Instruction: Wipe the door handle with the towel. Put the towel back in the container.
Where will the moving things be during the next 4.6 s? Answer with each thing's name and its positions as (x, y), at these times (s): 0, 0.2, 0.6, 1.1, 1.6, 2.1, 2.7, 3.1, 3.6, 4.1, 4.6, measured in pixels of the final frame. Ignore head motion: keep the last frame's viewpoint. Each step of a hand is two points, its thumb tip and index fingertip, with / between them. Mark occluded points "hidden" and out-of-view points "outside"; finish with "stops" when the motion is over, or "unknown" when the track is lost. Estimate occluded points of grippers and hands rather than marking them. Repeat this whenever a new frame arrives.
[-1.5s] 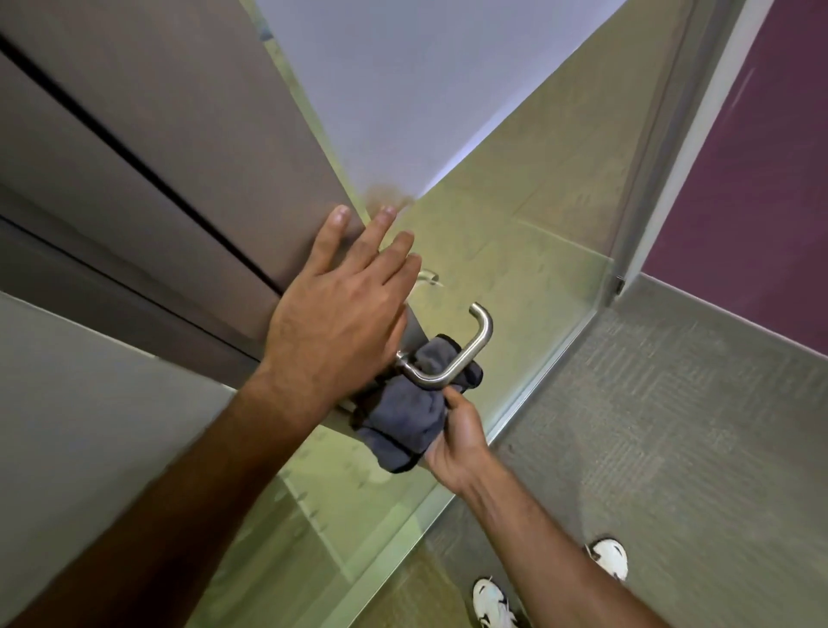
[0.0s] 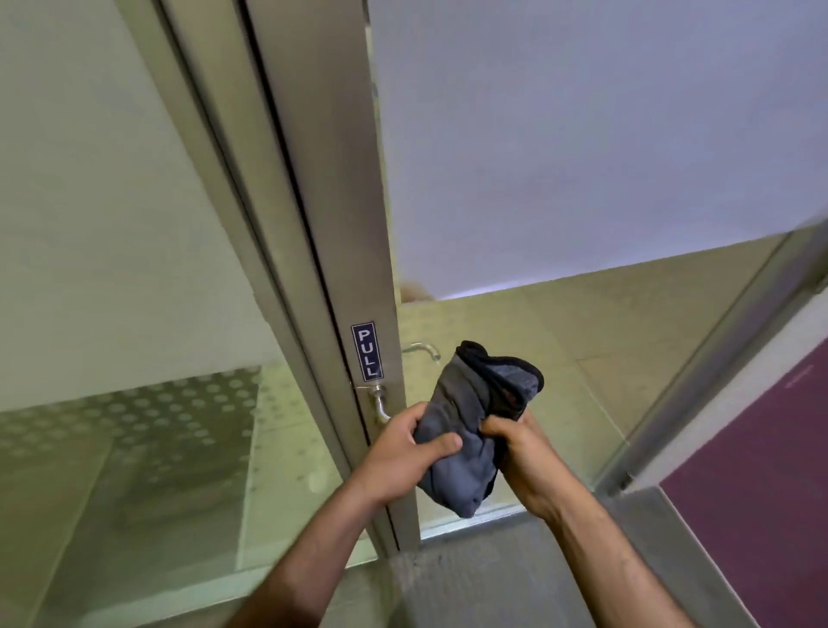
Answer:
grey towel with black trim: (472, 425) (472, 427) (474, 555) outside outside hidden hidden hidden hidden hidden hidden
left hand: (457, 441)/(455, 418) (456, 446)/(447, 424) (463, 590)/(442, 543) outside outside unknown
right hand: (474, 426)/(463, 393) (473, 433)/(459, 399) (481, 563)/(462, 507) outside outside unknown

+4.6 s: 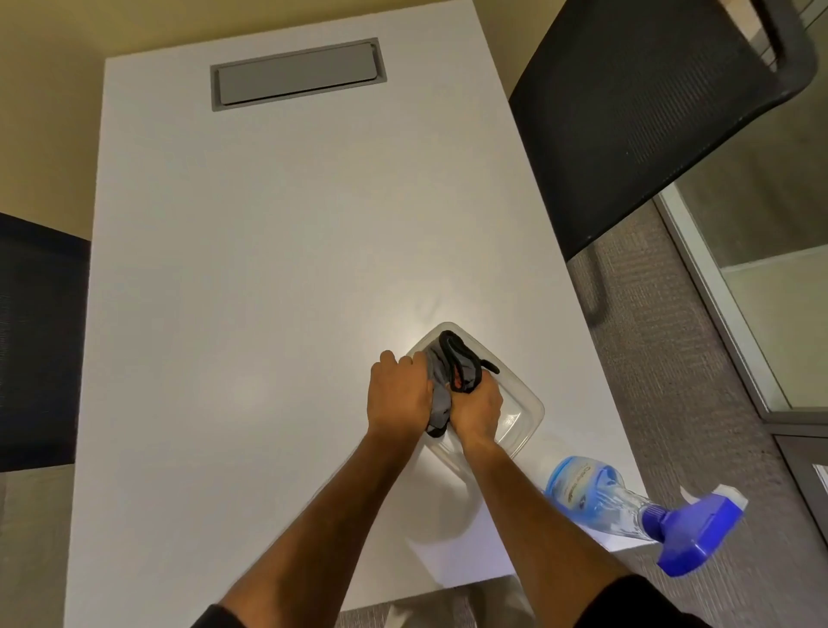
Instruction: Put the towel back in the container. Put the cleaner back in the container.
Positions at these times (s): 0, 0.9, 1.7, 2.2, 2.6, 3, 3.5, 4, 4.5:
grey towel with black trim: (448, 375) (460, 371) (439, 359) stops
clear plastic container: (472, 401) (472, 401) (453, 398) (447, 397) (448, 387) stops
blue spray cleaner bottle: (631, 510) (631, 510) (631, 510) (631, 510) (631, 510) (609, 494) (621, 491) (571, 406) (482, 407)
left hand: (432, 377)/(422, 371) (454, 386)/(445, 369) (409, 373)/(401, 353) (405, 379)/(396, 360) (522, 482)/(518, 417) (607, 556)/(582, 465) (618, 522)/(596, 470) (545, 457)/(543, 410) (476, 434)/(474, 398)
right hand: (450, 374)/(458, 369) (486, 395)/(494, 367) (514, 411)/(518, 375) (503, 418)/(512, 377) (571, 434)/(579, 367) (782, 545)/(792, 482) (630, 531)/(652, 469) (583, 430)/(634, 354) (468, 418)/(514, 360)

